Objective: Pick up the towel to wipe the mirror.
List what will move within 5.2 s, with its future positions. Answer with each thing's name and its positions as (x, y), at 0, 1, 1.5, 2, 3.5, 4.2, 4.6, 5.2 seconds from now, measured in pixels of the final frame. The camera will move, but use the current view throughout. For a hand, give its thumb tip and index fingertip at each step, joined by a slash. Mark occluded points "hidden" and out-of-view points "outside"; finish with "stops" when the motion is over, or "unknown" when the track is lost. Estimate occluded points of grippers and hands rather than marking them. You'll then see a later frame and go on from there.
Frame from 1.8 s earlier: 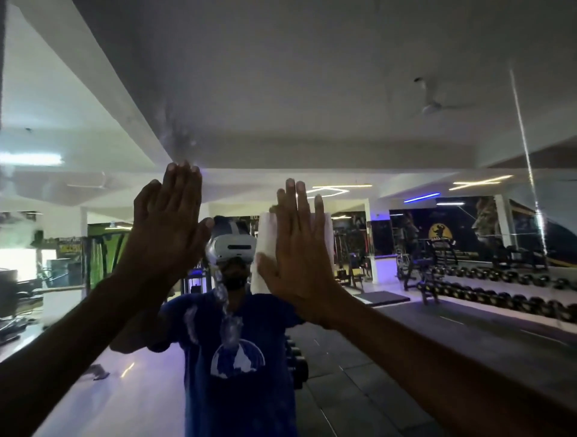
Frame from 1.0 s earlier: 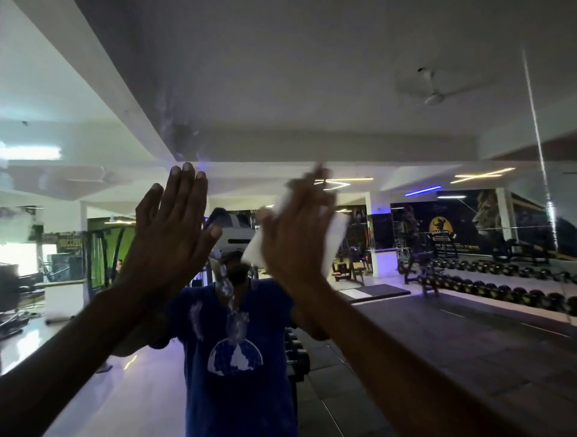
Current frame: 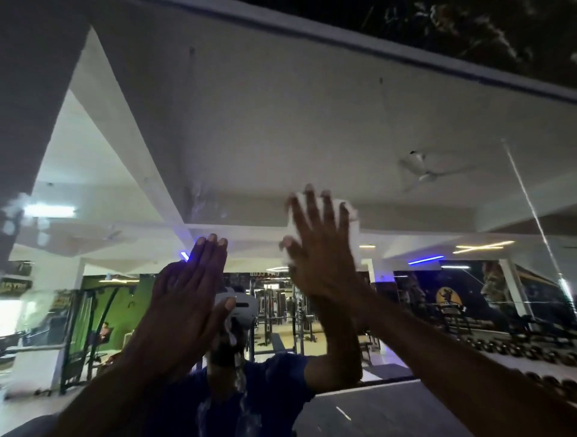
folded white towel: (322, 230) (308, 229) (266, 174) (294, 130) (325, 199) (109, 235) (129, 278) (263, 215)
left hand: (230, 294)/(222, 250) (223, 181)/(218, 159) (210, 173)/(196, 149) (199, 177)/(191, 156) (114, 242)/(103, 205) (30, 209)/(30, 169) (69, 228)/(72, 181) (72, 237)/(73, 189)
right hand: (291, 228)/(303, 190) (278, 232)/(281, 190) (240, 176)/(242, 140) (271, 124)/(286, 99) (295, 188)/(323, 163) (79, 253)/(79, 198) (84, 296)/(100, 235) (236, 209)/(255, 177)

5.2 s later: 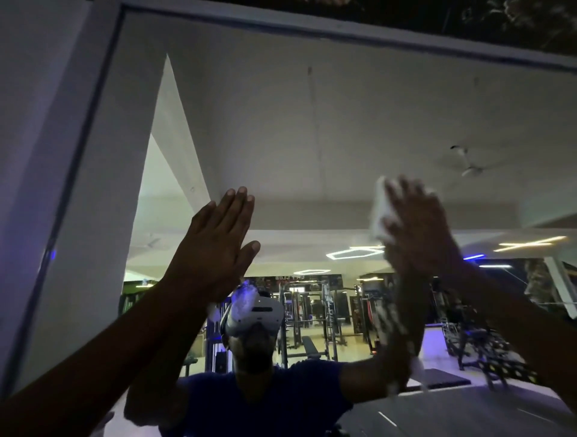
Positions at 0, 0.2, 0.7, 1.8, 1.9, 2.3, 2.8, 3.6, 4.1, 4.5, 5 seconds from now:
folded white towel: (408, 215) (353, 277) (357, 300) (383, 219) (328, 249) (349, 141) (350, 153) (396, 326) (407, 371) outside outside
left hand: (254, 240)/(247, 198) (257, 240)/(248, 198) (254, 240)/(246, 198) (260, 242)/(247, 198) (260, 241)/(248, 199) (239, 192)/(230, 169) (231, 182)/(215, 153) (256, 303)/(242, 257) (269, 346)/(266, 292) (281, 357)/(265, 303) (293, 354)/(270, 300)
right hand: (383, 210)/(391, 180) (319, 290)/(328, 237) (337, 313)/(325, 261) (356, 217)/(374, 185) (297, 270)/(295, 218) (320, 139)/(338, 117) (324, 153)/(340, 128) (375, 338)/(367, 289) (380, 390)/(373, 334) outside/(358, 410) outside/(385, 410)

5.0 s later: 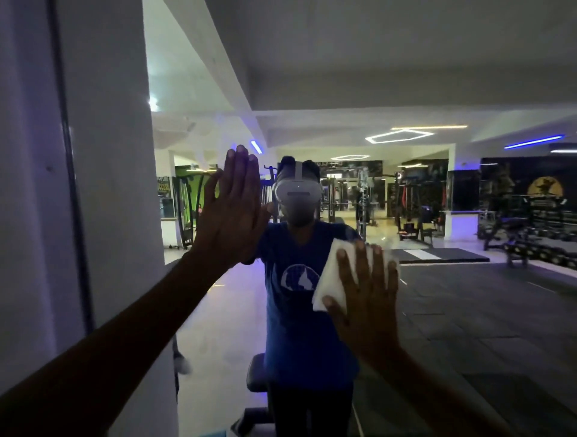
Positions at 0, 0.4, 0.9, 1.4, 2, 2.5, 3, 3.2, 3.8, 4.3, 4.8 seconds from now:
folded white towel: (353, 280) (353, 250) (366, 252) (330, 179) (391, 171) (410, 212) (401, 168) (333, 216) (355, 204) (356, 287) (354, 303)
left hand: (268, 197)/(249, 155) (272, 180)/(262, 138) (272, 182)/(262, 141) (266, 184)/(260, 143) (253, 188)/(258, 148) (251, 197)/(255, 156) (242, 202)/(249, 162) (245, 206)/(248, 164) (238, 209)/(245, 168) (274, 233)/(270, 195) (280, 239)/(269, 199)
right hand: (325, 285)/(343, 241) (323, 259)/(351, 222) (336, 254)/(373, 223) (302, 196)/(308, 148) (370, 182)/(374, 135) (389, 218)/(400, 176) (367, 182)/(389, 137) (299, 240)/(315, 187) (324, 222)/(329, 175) (334, 307)/(322, 267) (329, 318)/(332, 276)

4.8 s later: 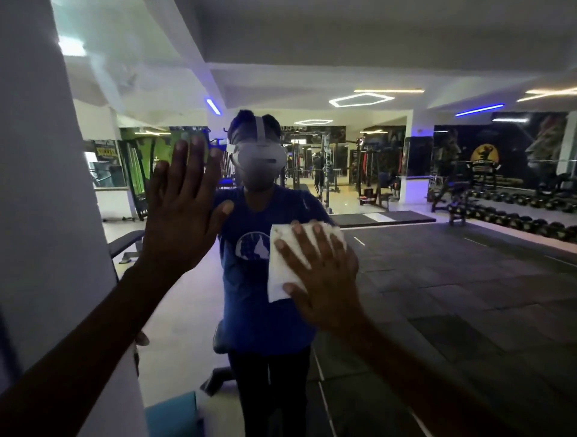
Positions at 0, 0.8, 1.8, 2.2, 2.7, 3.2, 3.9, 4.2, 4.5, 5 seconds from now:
folded white towel: (307, 262) (303, 198) (299, 226) (281, 204) (269, 199) (299, 209) (303, 300) (371, 300) (364, 326) (373, 309)
left hand: (225, 197)/(208, 149) (171, 207)/(153, 159) (151, 223)/(131, 178) (153, 227)/(131, 180) (140, 232)/(130, 186) (129, 235)/(128, 190) (230, 289)/(216, 251) (227, 296)/(215, 258) (299, 311)/(282, 275) (292, 314)/(283, 280)
right hand: (282, 279)/(284, 236) (268, 200)/(306, 161) (268, 228)/(311, 195) (242, 212)/(291, 175) (227, 196)/(276, 168) (262, 213)/(303, 173) (262, 314)/(292, 268) (351, 305)/(368, 266) (332, 328)/(369, 294) (337, 315)/(373, 279)

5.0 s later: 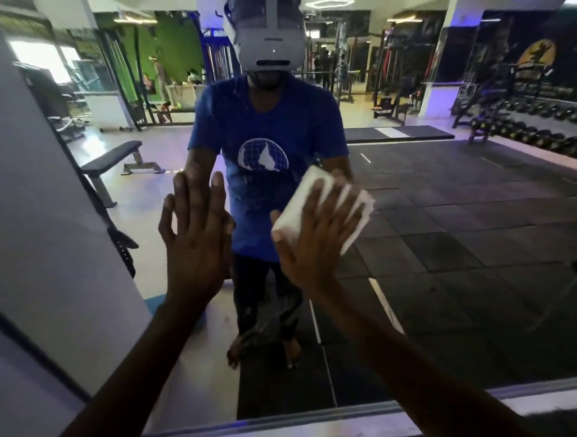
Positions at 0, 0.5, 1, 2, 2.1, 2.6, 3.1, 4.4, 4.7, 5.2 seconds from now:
folded white towel: (323, 214) (262, 223) (247, 196) (206, 112) (279, 47) (297, 25) (316, 15) (128, 134) (245, 122) (254, 120)
left hand: (224, 216)/(208, 176) (157, 153)/(118, 96) (119, 156)/(85, 95) (63, 132)/(34, 65) (63, 131)/(30, 62) (56, 132)/(31, 66) (64, 140)/(33, 70) outside (27, 132)/outside (30, 150)/outside
right hand: (281, 219)/(328, 181) (226, 241)/(234, 192) (205, 209)/(216, 158) (182, 141)/(161, 73) (238, 64)/outside (254, 46)/outside (265, 16)/outside (110, 163)/(78, 92) (198, 127)/(251, 77) (224, 133)/(255, 70)

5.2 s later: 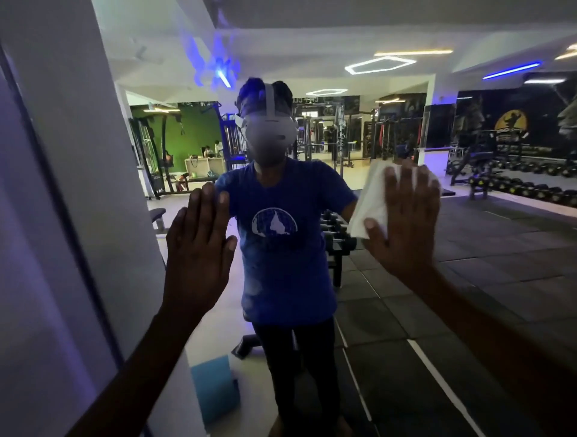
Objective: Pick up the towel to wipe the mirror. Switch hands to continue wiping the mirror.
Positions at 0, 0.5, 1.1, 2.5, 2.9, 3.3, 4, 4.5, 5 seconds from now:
folded white towel: (395, 203) (397, 263) (424, 243) (244, 117) (234, 59) (414, 52) (288, 31) outside outside
left hand: (227, 231)/(216, 191) (237, 274)/(218, 239) (232, 277)/(220, 240) (140, 52)/outside (155, 64)/outside (158, 60)/outside (166, 3)/outside outside outside
right hand: (367, 212)/(396, 169) (377, 265)/(409, 233) (397, 246)/(437, 220) (230, 137)/(212, 69) (192, 75)/outside (378, 54)/outside (253, 51)/outside outside outside

